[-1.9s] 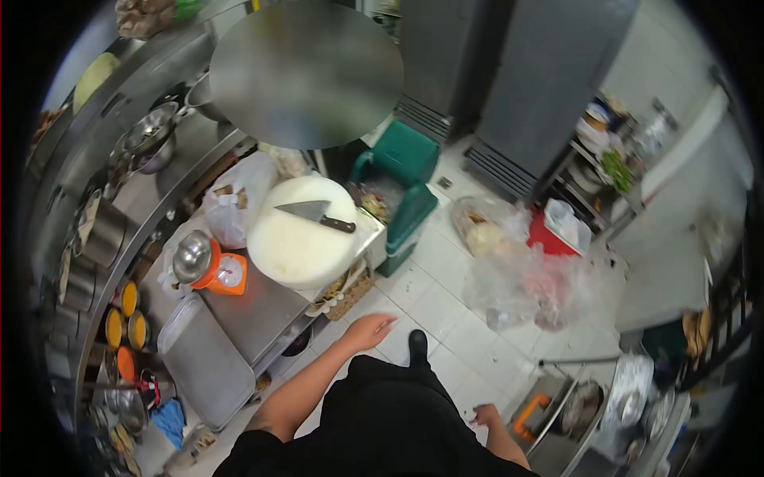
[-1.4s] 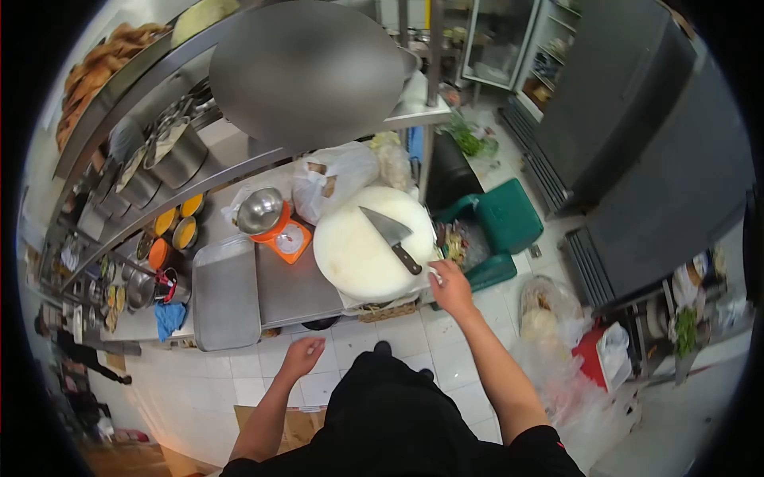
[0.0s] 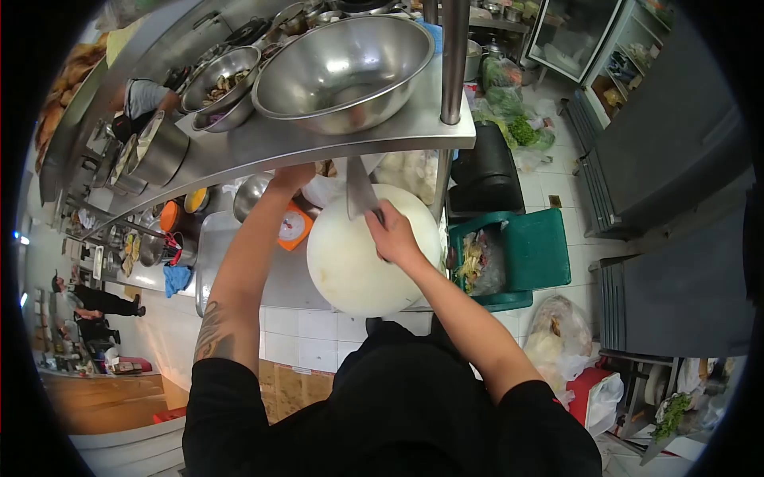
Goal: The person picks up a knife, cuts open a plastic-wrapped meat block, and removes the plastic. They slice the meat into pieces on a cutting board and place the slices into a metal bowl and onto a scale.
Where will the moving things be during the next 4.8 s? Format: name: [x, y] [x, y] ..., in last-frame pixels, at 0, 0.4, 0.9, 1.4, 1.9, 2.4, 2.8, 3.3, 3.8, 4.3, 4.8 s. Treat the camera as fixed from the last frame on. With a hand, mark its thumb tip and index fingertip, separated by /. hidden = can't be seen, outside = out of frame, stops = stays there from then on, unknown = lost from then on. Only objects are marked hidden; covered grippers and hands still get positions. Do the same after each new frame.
chef's knife with dark handle: [363, 193] [329, 179] [324, 185] [326, 200] [311, 201] [351, 246] [371, 280] [470, 305] [524, 289] [460, 269] [481, 282]
scrap of white plastic: hidden hidden hidden hidden [286, 193] [287, 226] [504, 260] [478, 252] stops
white plastic bag: [327, 182] [346, 173] [342, 176] [335, 179] [331, 179] stops
left hand: [310, 152]/[309, 141] [304, 165]/[303, 151] [300, 170]/[300, 158] [282, 181]/[281, 176] [281, 189]/[280, 186] [269, 233]/[273, 225] [481, 274]/[488, 269] [486, 243]/[492, 232] [460, 311]/[464, 307] [430, 304]/[436, 301] [402, 311]/[408, 308]
right hand: [366, 213]/[371, 216] [330, 186]/[337, 185] [331, 198]/[336, 192] [333, 219]/[340, 215] [317, 219]/[325, 215] [364, 271]/[369, 269] [398, 298]/[397, 288] [488, 333]/[487, 320] [529, 329]/[531, 316] [465, 290]/[465, 278] [475, 298]/[479, 290]

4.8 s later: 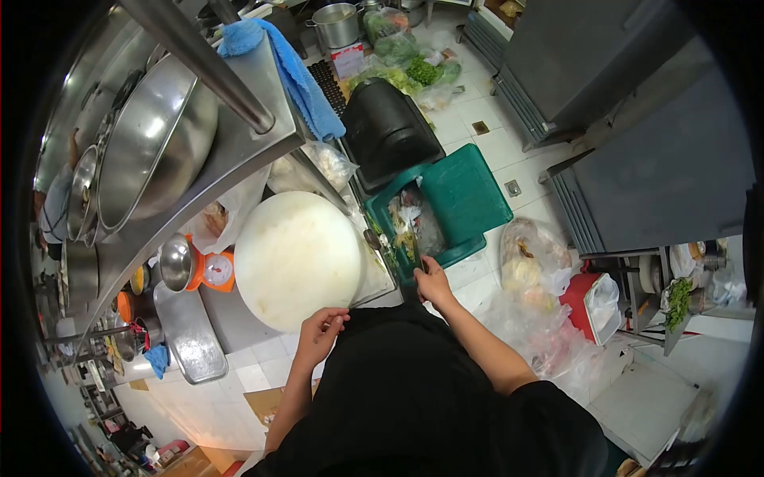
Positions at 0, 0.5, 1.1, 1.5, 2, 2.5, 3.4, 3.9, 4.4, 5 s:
chef's knife with dark handle: [417, 249] [450, 234] [357, 281] [401, 301] [508, 218] [477, 229] [357, 313] [321, 294] [307, 287] [316, 276]
left hand: [340, 318]/[346, 311] [412, 286]/[417, 278] [348, 280]/[358, 284] [333, 325]/[346, 325] [295, 325]/[306, 323] [294, 332]/[305, 329] [281, 316]/[290, 313] [275, 330]/[282, 324] [310, 364]/[312, 355] [287, 337]/[288, 329]
right hand: [416, 269]/[418, 258] [458, 289]/[467, 270] [389, 312]/[402, 300] [377, 344]/[382, 339] [474, 250]/[486, 250] [469, 258]/[478, 263] [362, 348]/[373, 344] [330, 331]/[347, 330] [327, 328]/[338, 328] [325, 304]/[341, 304]

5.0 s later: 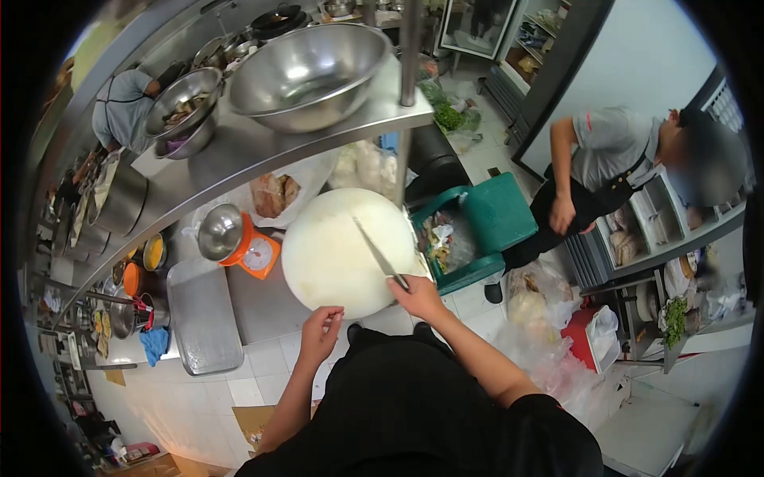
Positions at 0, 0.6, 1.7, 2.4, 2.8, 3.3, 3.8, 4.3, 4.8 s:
plastic-wrapped meat block: [267, 197] [267, 197] [267, 197] [267, 197] [281, 200] [283, 203] [286, 197] [292, 197] [283, 203]
left hand: [340, 315]/[341, 309] [272, 208]/[269, 200] [267, 174]/[258, 165] [282, 188]/[274, 179] [284, 202]/[275, 186] [287, 222]/[281, 185] [286, 218]/[279, 181] [293, 218]/[290, 204] [263, 211]/[269, 194]

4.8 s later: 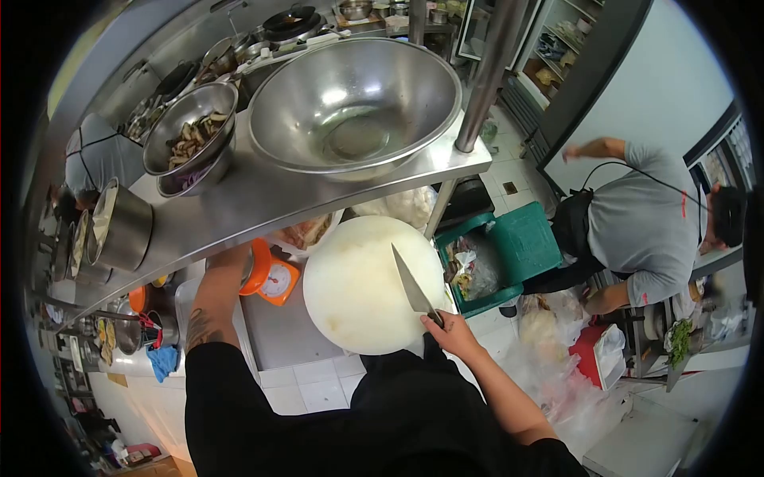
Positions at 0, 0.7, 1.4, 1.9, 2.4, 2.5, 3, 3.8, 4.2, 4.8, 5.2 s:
chef's knife with dark handle: [414, 290] [421, 287] [438, 281] [428, 320] [411, 429] [399, 431] [431, 455] outside outside hidden hidden
plastic-wrapped meat block: [306, 233] [339, 266] [371, 292] [365, 287] [365, 287] [365, 287] [365, 287] hidden hidden hidden hidden
left hand: [284, 242]/[289, 222] [318, 279]/[331, 255] [366, 278]/[357, 265] [410, 332]/[404, 338] [412, 410]/[407, 415] [403, 422]/[400, 425] [429, 442]/[428, 439] outside outside outside outside
right hand: [424, 319]/[431, 327] [429, 317]/[434, 329] [450, 306]/[457, 312] [419, 359]/[432, 348] [391, 453]/[407, 445] [384, 460]/[401, 453] [387, 474]/[411, 467] outside outside outside unknown

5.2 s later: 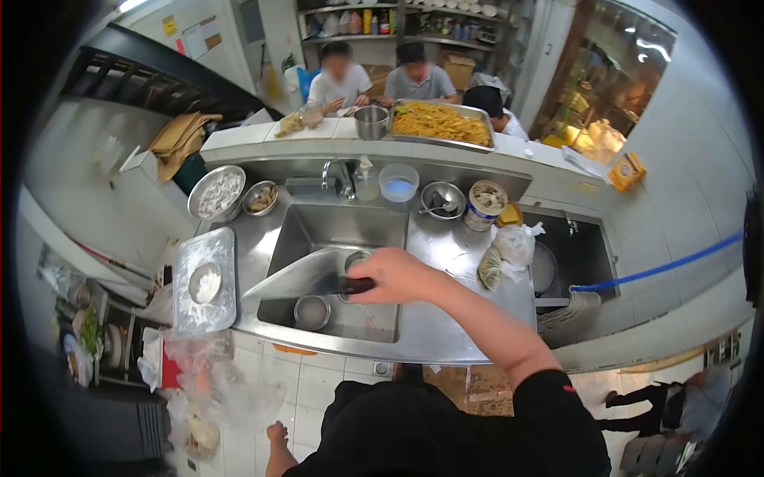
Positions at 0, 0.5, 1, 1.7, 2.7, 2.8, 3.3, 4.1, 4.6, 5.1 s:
chef's knife with dark handle: [310, 278] [280, 433] [362, 306] [322, 355] [315, 366] [316, 358] [319, 368] [329, 362] [336, 371] [350, 384]
left hand: [278, 421]/[285, 425] [357, 468]/[363, 473] [333, 444]/[336, 449] [315, 442]/[316, 449] [305, 443]/[308, 447] [307, 446]/[311, 451] [304, 439]/[306, 442] [309, 445]/[312, 448] [359, 469]/[361, 471] [386, 476]/outside
right hand: [355, 300]/[362, 283] [315, 417]/[308, 409] [370, 335]/[373, 341] [351, 391]/[346, 385] [339, 395]/[342, 385] [342, 390]/[344, 381] [342, 398]/[343, 392] [359, 392]/[351, 385] [378, 384]/[365, 384] [389, 389]/[383, 393]

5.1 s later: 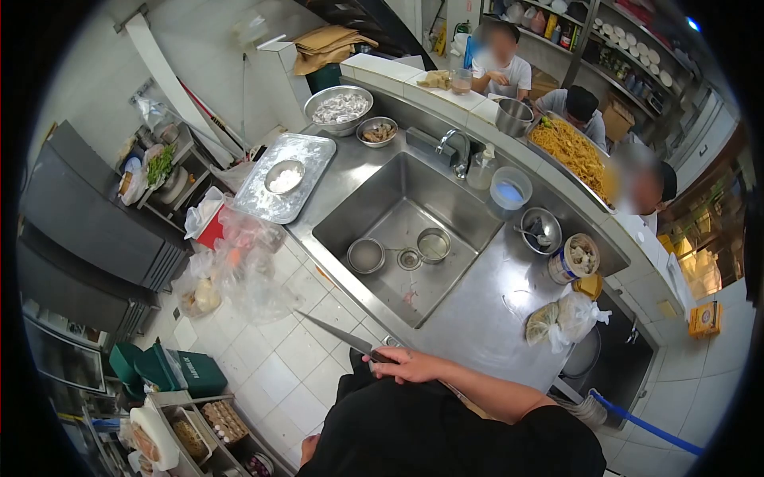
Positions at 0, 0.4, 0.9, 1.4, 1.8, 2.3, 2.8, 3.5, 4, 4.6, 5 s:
chef's knife with dark handle: [346, 337] [362, 331] [390, 321] [379, 322] [370, 322] [376, 320] [362, 322] [259, 368] [170, 373] [152, 364] [133, 398]
left hand: [319, 431]/[320, 436] [319, 418]/[320, 424] [312, 398]/[312, 401] [316, 411]/[317, 414] [317, 414]/[317, 416] [314, 409]/[315, 411] [317, 409]/[317, 413] [330, 457]/[334, 461] [265, 458]/[271, 459] [291, 465]/[300, 468] [205, 447]/[207, 446]
right hand: [374, 366]/[369, 365] [387, 365]/[384, 363] [408, 357]/[397, 347] [398, 359]/[387, 349] [393, 360]/[382, 351] [394, 357]/[384, 350] [388, 358]/[379, 354] [276, 386]/[280, 388] [182, 392]/[189, 395] [161, 372]/[165, 372] [136, 393]/[140, 388]

